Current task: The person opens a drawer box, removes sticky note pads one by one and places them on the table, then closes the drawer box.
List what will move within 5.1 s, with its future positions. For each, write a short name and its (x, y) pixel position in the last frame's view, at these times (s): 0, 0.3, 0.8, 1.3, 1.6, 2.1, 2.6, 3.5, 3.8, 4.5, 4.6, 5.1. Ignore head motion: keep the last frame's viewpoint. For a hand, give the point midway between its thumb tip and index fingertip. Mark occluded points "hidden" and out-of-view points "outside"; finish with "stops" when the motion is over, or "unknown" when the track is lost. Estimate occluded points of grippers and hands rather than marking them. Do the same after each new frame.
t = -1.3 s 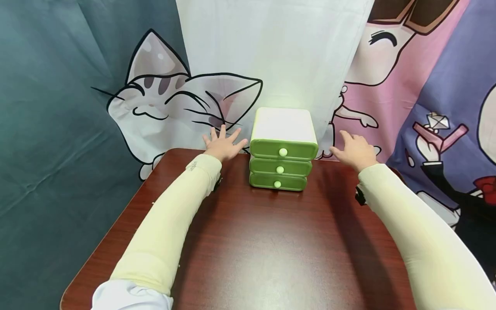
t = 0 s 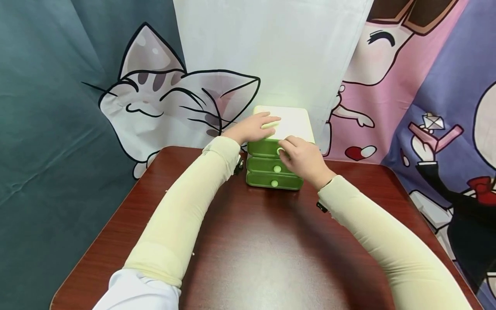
green drawer with round knob: (277, 148) (277, 148) (277, 148) (277, 149) (276, 149) (276, 151) (277, 153) (277, 158) (276, 159) (277, 161) stops
right hand: (281, 148) (278, 153) (278, 154) (278, 154) (278, 157) (279, 160) (278, 164) (278, 171) (278, 172) (278, 177) (278, 177) (278, 181)

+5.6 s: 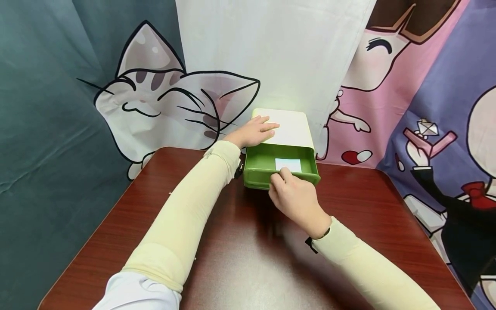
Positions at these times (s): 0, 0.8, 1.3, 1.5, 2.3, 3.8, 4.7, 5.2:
light blue sticky note pad: (288, 164) (288, 164) (286, 165) (285, 164) (284, 158) (320, 138) (329, 162) (323, 180)
right hand: (278, 184) (285, 168) (290, 167) (290, 169) (293, 163) (327, 131) (337, 159) (329, 176)

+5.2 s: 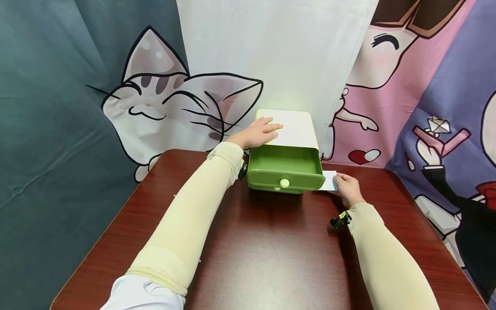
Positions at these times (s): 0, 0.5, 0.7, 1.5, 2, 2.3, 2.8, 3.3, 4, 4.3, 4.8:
right hand: (335, 176) (334, 179) (335, 178) (336, 180) (347, 178) (347, 179) (347, 159) (301, 177) (286, 186) stops

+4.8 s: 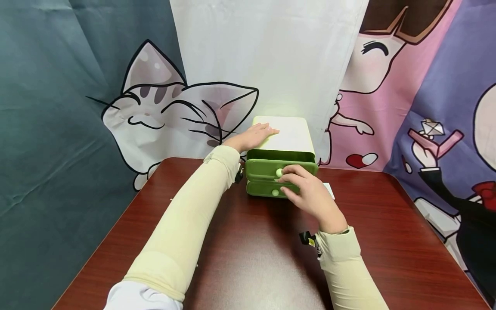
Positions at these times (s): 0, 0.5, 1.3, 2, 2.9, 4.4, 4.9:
left hand: (275, 129) (276, 130) (282, 130) (290, 141) stops
right hand: (280, 187) (279, 186) (283, 177) (277, 180) (275, 184) (277, 196) (277, 200)

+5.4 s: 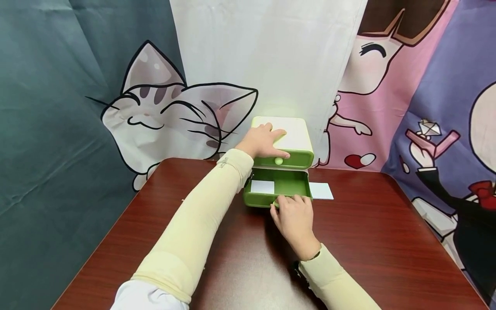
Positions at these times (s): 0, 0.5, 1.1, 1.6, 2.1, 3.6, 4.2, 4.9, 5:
pale lavender sticky note pad: (263, 187) (263, 187) (263, 187) (259, 187) (259, 186) (275, 174) (297, 168) (322, 173) (322, 178)
right hand: (276, 205) (278, 210) (269, 187) (262, 191) (266, 191) (278, 169) (302, 161) (328, 167) (329, 171)

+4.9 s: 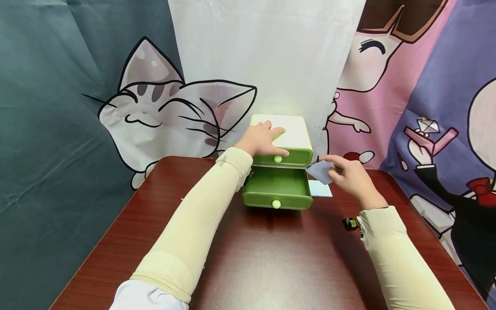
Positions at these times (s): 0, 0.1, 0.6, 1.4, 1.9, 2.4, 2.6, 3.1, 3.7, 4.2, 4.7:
pale lavender sticky note pad: (321, 171) (322, 176) (328, 190) (322, 209) (323, 213) (322, 213) (322, 213) (323, 214) (331, 215) stops
right hand: (327, 165) (328, 169) (333, 187) (327, 214) (326, 223) (325, 224) (326, 224) (327, 223) (327, 225) (320, 201) (288, 203)

